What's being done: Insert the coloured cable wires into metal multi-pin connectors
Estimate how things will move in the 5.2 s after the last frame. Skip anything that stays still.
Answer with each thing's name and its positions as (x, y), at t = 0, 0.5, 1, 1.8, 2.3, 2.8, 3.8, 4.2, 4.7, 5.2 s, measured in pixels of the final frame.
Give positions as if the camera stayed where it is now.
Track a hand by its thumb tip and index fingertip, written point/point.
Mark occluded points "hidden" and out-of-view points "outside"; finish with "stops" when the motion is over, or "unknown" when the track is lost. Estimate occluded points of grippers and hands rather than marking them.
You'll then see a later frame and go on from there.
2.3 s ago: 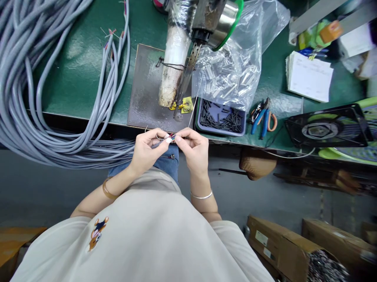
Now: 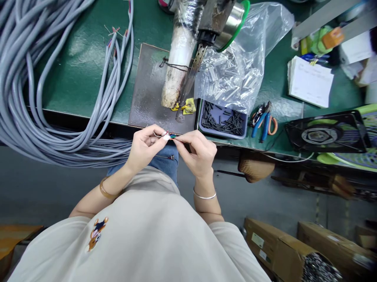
grey cable with fanned coloured wires: (168, 136) (169, 137) (167, 135) (168, 138) (170, 142) (167, 142) (132, 191) (134, 197) (177, 162) (169, 144)
clear plastic bag of metal connectors: (236, 65) (236, 65) (236, 65) (236, 65) (236, 65) (236, 65) (236, 65) (236, 65) (244, 62) (246, 62)
thin silver solder wire: (197, 114) (196, 114) (197, 114) (200, 117) stops
left hand: (175, 139)/(167, 140) (170, 139)/(169, 141) (169, 136)/(167, 139) (173, 140)/(166, 141) (174, 142)/(166, 144) (172, 142)/(164, 144) (138, 193)/(134, 193) (138, 199)/(136, 201) (182, 162)/(175, 164) (175, 144)/(165, 146)
right hand: (175, 141)/(172, 143) (175, 139)/(177, 144) (184, 133)/(179, 139) (178, 142)/(173, 139) (185, 139)/(181, 140) (184, 143)/(178, 142) unknown

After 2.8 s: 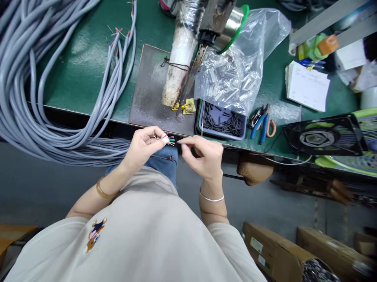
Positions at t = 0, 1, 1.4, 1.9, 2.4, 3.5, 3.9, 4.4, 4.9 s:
grey cable with fanned coloured wires: (167, 140) (131, 189) (133, 194) (177, 159) (169, 142) (168, 132) (177, 151) (161, 124) (165, 133)
clear plastic bag of metal connectors: (234, 68) (234, 68) (234, 68) (243, 63) (244, 64) (238, 68) stops
thin silver solder wire: (203, 120) (201, 120) (201, 120) (201, 120) (201, 120) (211, 118) (213, 113) hidden hidden
left hand: (172, 139)/(164, 141) (137, 191)/(132, 191) (137, 196)/(135, 198) (182, 159)/(175, 161) (175, 142)/(165, 144) (173, 132)/(165, 135) (177, 151)/(179, 156) (167, 125)/(158, 128) (169, 135)/(159, 135)

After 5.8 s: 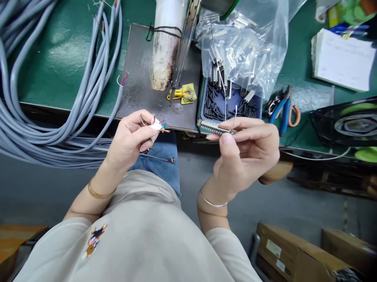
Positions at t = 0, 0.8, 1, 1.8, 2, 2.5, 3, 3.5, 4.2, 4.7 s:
grey cable with fanned coloured wires: (158, 126) (165, 127) (165, 124) (165, 113) (165, 112) (164, 112) (164, 111) (164, 110) (165, 119) (162, 113)
metal multi-pin connector: (214, 129) (180, 124) (175, 119) (177, 112) (176, 112) (177, 112) (175, 110) (174, 109) (173, 113) (171, 109)
left hand: (164, 128)/(151, 129) (168, 126)/(164, 129) (168, 124)/(164, 128) (168, 113)/(163, 116) (168, 113)/(161, 117) (167, 112)/(162, 116) (169, 111)/(162, 115) (167, 111)/(160, 114) (169, 120)/(161, 121) (166, 114)/(161, 117)
right hand: (221, 131)/(228, 143) (190, 133)/(190, 132) (181, 129)/(183, 131) (181, 123)/(181, 125) (180, 124)/(180, 125) (180, 124)/(179, 126) (178, 120)/(178, 122) (177, 118)/(177, 119) (180, 119)/(182, 121) (177, 121)/(176, 123)

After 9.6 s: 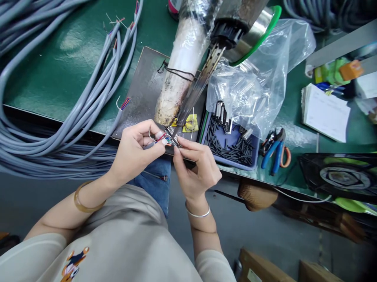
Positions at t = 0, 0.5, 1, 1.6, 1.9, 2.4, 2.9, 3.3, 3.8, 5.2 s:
grey cable with fanned coloured wires: (164, 140) (163, 140) (162, 148) (163, 140) (163, 140) (163, 142) (161, 139) (162, 140) stops
thin silver solder wire: hidden (195, 123) (215, 135) (200, 116) stops
left hand: (168, 142)/(161, 142) (169, 144)/(160, 143) (168, 153)/(157, 149) (170, 143)/(160, 142) (170, 143)/(160, 142) (171, 146)/(162, 145) (167, 143)/(161, 141) (170, 143)/(162, 142) (170, 142)/(161, 141) (176, 146)/(163, 146)
right hand: (175, 148)/(176, 153) (170, 152)/(169, 155) (172, 168)/(180, 165) (176, 149)/(176, 155) (174, 151)/(173, 157) (174, 149)/(174, 154) stops

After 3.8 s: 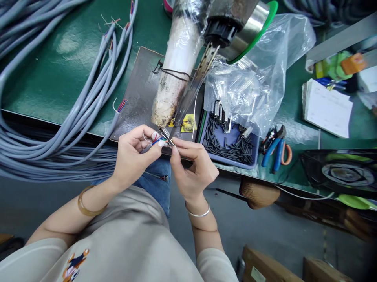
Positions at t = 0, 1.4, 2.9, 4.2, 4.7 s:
grey cable with fanned coloured wires: (160, 142) (160, 144) (158, 168) (147, 168) (149, 164)
metal multi-pin connector: (167, 137) (165, 138) (171, 164) (162, 162) (162, 158)
left hand: (167, 143)/(158, 142) (173, 147)/(160, 147) (165, 174)/(161, 173) (150, 173)/(148, 172) (157, 173)/(147, 165)
right hand: (173, 148)/(173, 153) (172, 150)/(171, 154) (202, 179)/(198, 172) (169, 173)/(167, 178) (167, 171)/(167, 176)

